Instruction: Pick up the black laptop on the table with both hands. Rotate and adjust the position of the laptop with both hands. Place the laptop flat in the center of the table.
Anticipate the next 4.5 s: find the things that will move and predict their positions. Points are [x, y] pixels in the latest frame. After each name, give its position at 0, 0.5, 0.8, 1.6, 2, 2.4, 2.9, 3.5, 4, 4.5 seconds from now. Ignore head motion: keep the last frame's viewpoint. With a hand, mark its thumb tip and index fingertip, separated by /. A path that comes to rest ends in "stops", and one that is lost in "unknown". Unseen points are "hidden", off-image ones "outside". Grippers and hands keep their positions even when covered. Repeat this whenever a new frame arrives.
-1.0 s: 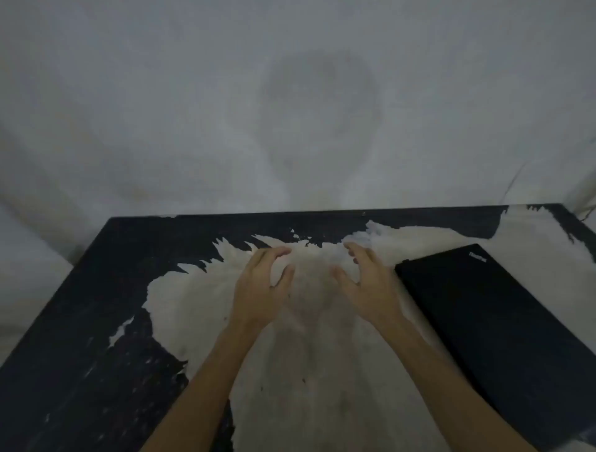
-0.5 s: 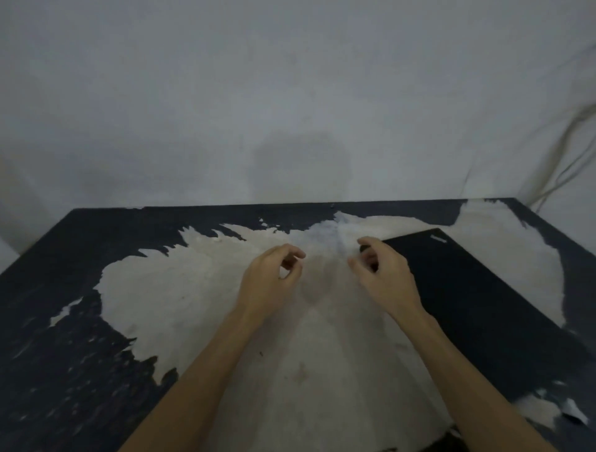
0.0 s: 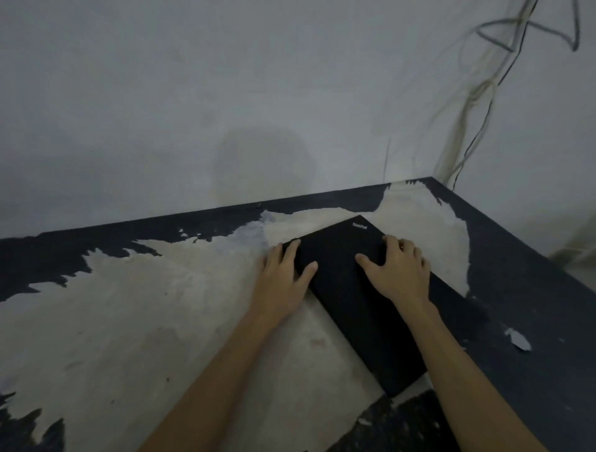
black ThinkPad laptop: [372, 291] [378, 286] [377, 280] [261, 277] [232, 273] [230, 239] [245, 213] [196, 212] [176, 240] [193, 243]
left hand: [313, 260]/[296, 239] [322, 258]/[312, 229] [318, 249]/[295, 224] [208, 210]/[215, 197] [177, 212]/[183, 202] [183, 230]/[193, 216] [194, 217]/[173, 198] [145, 224]/[127, 206] [119, 244]/[103, 221] [129, 245]/[126, 239]
right hand: [359, 254]/[387, 241] [363, 242]/[393, 238] [365, 234]/[391, 237] [285, 220]/[292, 219] [262, 215]/[259, 211] [284, 204]/[283, 205] [309, 214]/[314, 215] [273, 204]/[272, 204] [249, 226]/[247, 214] [250, 236]/[265, 220]

